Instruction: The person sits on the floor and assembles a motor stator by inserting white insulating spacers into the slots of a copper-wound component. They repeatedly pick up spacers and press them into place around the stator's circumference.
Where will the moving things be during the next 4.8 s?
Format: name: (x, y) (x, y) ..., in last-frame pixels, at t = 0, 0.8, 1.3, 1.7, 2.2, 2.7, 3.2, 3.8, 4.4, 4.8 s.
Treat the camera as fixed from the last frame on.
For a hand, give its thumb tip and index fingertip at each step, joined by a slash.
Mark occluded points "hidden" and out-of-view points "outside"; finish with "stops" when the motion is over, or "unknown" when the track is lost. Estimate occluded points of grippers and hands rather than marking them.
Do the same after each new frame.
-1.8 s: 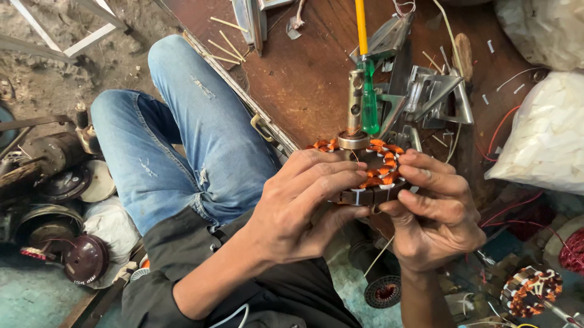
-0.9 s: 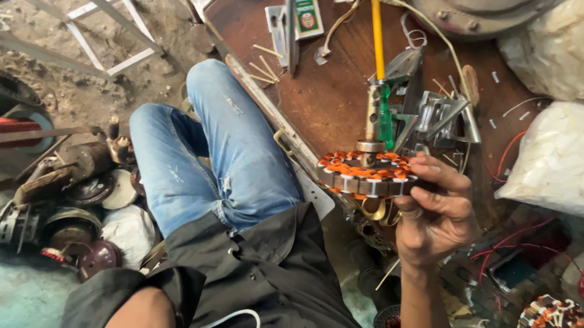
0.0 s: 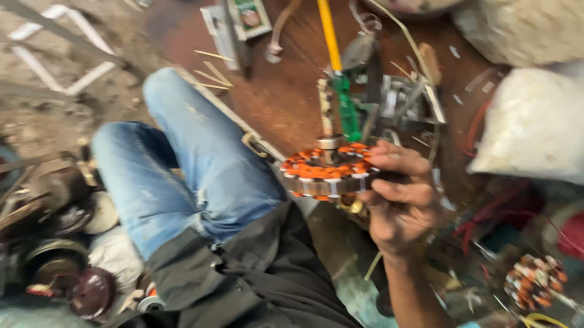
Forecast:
copper-wound motor stator with shaft: (330, 169) (329, 170) (328, 170) (339, 166) (340, 167) (338, 163) (337, 161) (337, 167) (336, 166) (336, 155)
white insulating spacer: hidden hidden hidden hidden hidden hidden hidden (421, 193) (421, 193) (392, 187)
left hand: (318, 154)/(297, 154) (319, 165)/(303, 158) (320, 197)/(313, 138) (337, 199)/(351, 151) (346, 202)/(347, 158) (318, 199)/(369, 169) (340, 201)/(359, 162) (333, 198)/(336, 162) (334, 202)/(341, 162) (334, 182)/(337, 144)
right hand: (359, 192)/(381, 184) (355, 192)/(377, 184) (356, 196)/(378, 182) (374, 191)/(390, 174) (355, 185)/(370, 188) (358, 173)/(361, 183) (347, 183)/(356, 188) (428, 199)/(436, 188) (425, 200)/(435, 190) (397, 195)/(408, 183)

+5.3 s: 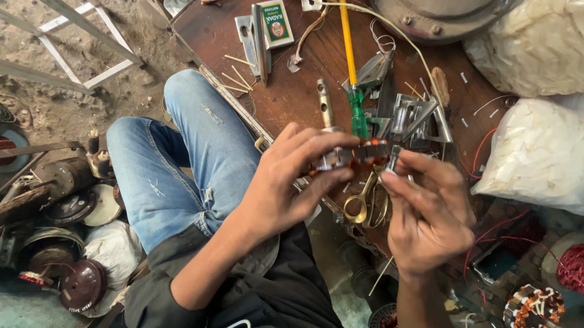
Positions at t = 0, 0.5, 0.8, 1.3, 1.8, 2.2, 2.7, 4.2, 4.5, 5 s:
copper-wound motor stator with shaft: (345, 156) (344, 150) (345, 159) (344, 163) (346, 166) (346, 175) (346, 176) (346, 171) (347, 176) (348, 183)
white insulating spacer: (392, 164) (372, 169) (378, 183) (371, 189) (365, 189) (364, 200) (366, 201) hidden hidden hidden
left hand: (346, 178)/(349, 138) (345, 176)/(349, 137) (348, 186)/(352, 146) (353, 198)/(357, 160) (347, 200)/(361, 164) (339, 215)/(353, 163) (354, 216)/(348, 178) (352, 209)/(353, 165) (352, 210)/(349, 173) (347, 217)/(347, 175)
right hand: (389, 177)/(394, 175) (373, 170)/(374, 172) (379, 186)/(378, 190) (379, 196)/(378, 196) (372, 198)/(363, 191) (364, 207)/(386, 187) (362, 207)/(380, 199) (351, 194)/(374, 195) (366, 193)/(368, 199) (416, 220)/(428, 206)

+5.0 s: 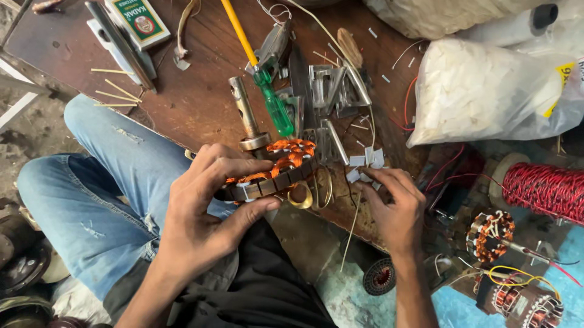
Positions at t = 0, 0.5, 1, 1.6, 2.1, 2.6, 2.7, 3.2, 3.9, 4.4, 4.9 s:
copper-wound motor stator with shaft: (268, 171) (267, 165) (265, 160) (266, 161) (273, 162) (275, 167) (275, 168) (277, 167) (270, 161) (262, 161) (268, 171)
white insulating spacer: (365, 178) (354, 170) (314, 174) (300, 180) (300, 180) (300, 190) (303, 192) (304, 188) hidden hidden hidden
left hand: (277, 206)/(264, 164) (280, 201)/(267, 160) (281, 193)/(264, 149) (285, 196)/(273, 153) (284, 201)/(281, 145) (283, 215)/(283, 162) (284, 211)/(283, 161) (286, 210)/(286, 160) (276, 189)/(268, 142) (271, 188)/(258, 151) (275, 206)/(267, 161)
right hand: (363, 183)/(370, 168) (361, 178)/(367, 168) (320, 177)/(314, 186) (312, 185)/(299, 181) (311, 185)/(305, 176) (297, 198)/(313, 180) (299, 205)/(316, 183) (304, 195)/(315, 184) (300, 164)/(311, 162) (297, 171)/(287, 174) (360, 180)/(359, 166)

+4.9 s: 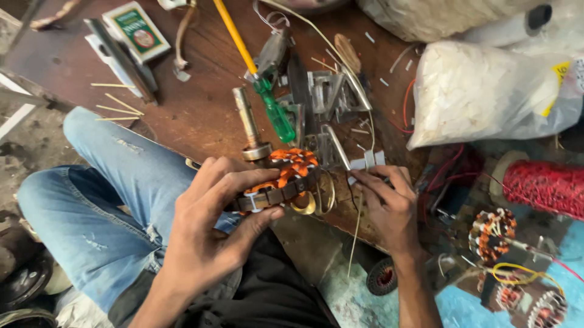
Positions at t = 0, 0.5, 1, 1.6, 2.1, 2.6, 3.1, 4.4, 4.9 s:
copper-wound motor stator with shaft: (272, 180) (270, 173) (267, 170) (271, 167) (272, 171) (271, 177) stops
white insulating spacer: (353, 179) (326, 188) (307, 184) (297, 183) (306, 180) (298, 200) (298, 190) hidden hidden
left hand: (280, 215)/(271, 171) (285, 204)/(272, 162) (286, 202)/(271, 159) (286, 201)/(274, 153) (283, 209)/(282, 155) (275, 218)/(281, 168) (274, 219)/(278, 171) (275, 208)/(264, 169) (277, 208)/(265, 168)
right hand: (362, 184)/(361, 171) (332, 180)/(336, 184) (314, 179)/(314, 181) (309, 188)/(291, 188) (323, 192)/(301, 186) (298, 208)/(318, 176) (297, 204)/(314, 192) (385, 172)/(390, 159) (379, 193)/(387, 178)

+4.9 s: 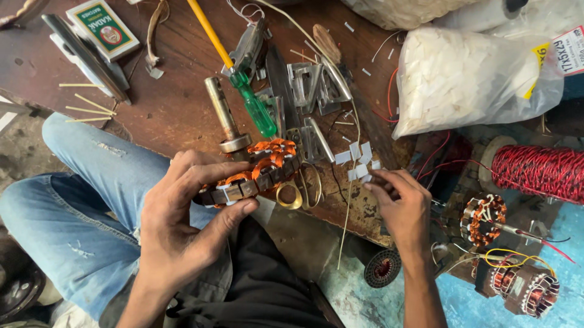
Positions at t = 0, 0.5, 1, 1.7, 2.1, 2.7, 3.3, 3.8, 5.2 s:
copper-wound motor stator with shaft: (250, 173) (252, 164) (248, 164) (251, 161) (251, 167) (260, 175) (258, 173) (239, 152) (240, 166)
white insulating spacer: (367, 179) (335, 180) (281, 184) (271, 182) (279, 188) (288, 196) (281, 188) hidden hidden
left hand: (257, 204)/(242, 164) (265, 198)/(251, 156) (265, 197)/(248, 154) (265, 197)/(253, 151) (266, 207)/(262, 159) (268, 221)/(273, 171) (263, 215)/(274, 166) (247, 181)/(231, 136) (244, 203)/(245, 163)
right hand: (368, 185)/(375, 170) (366, 174)/(371, 172) (295, 181)/(288, 188) (290, 185)/(272, 185) (293, 185)/(288, 185) (292, 201)/(309, 184) (282, 193)/(300, 180) (267, 157)/(280, 156) (379, 169)/(384, 158)

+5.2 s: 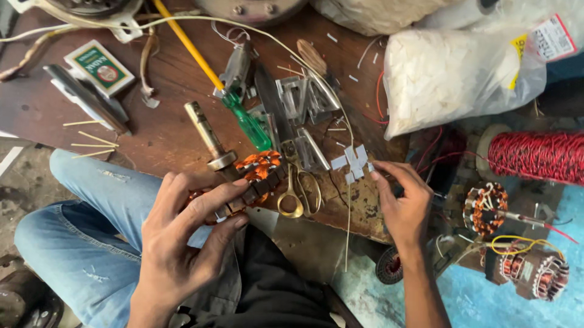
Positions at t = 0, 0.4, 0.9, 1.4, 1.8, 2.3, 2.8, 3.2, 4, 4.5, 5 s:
copper-wound motor stator with shaft: (238, 185) (237, 183) (239, 181) (241, 179) (239, 178) (239, 176) (236, 177) (238, 176) stops
white insulating spacer: (371, 168) (358, 167) (280, 184) (272, 191) (267, 192) (269, 187) (280, 178) (280, 188) (273, 189) (271, 186) (271, 182)
left hand: (246, 219)/(243, 182) (247, 218)/(243, 181) (255, 209)/(247, 169) (258, 209)/(251, 170) (260, 210)/(251, 169) (258, 207)/(251, 161) (256, 208)/(245, 162) (259, 211)/(248, 165) (260, 210)/(249, 168) (259, 205)/(247, 165) (253, 209)/(253, 161)
right hand: (374, 171)/(378, 160) (362, 165)/(367, 155) (291, 179)/(287, 188) (287, 193)/(272, 197) (279, 191)/(264, 196) (292, 193)/(260, 189) (290, 175)/(284, 179) (286, 186)/(283, 191) (298, 194)/(271, 192) (289, 190)/(266, 191) (290, 191)/(268, 185)

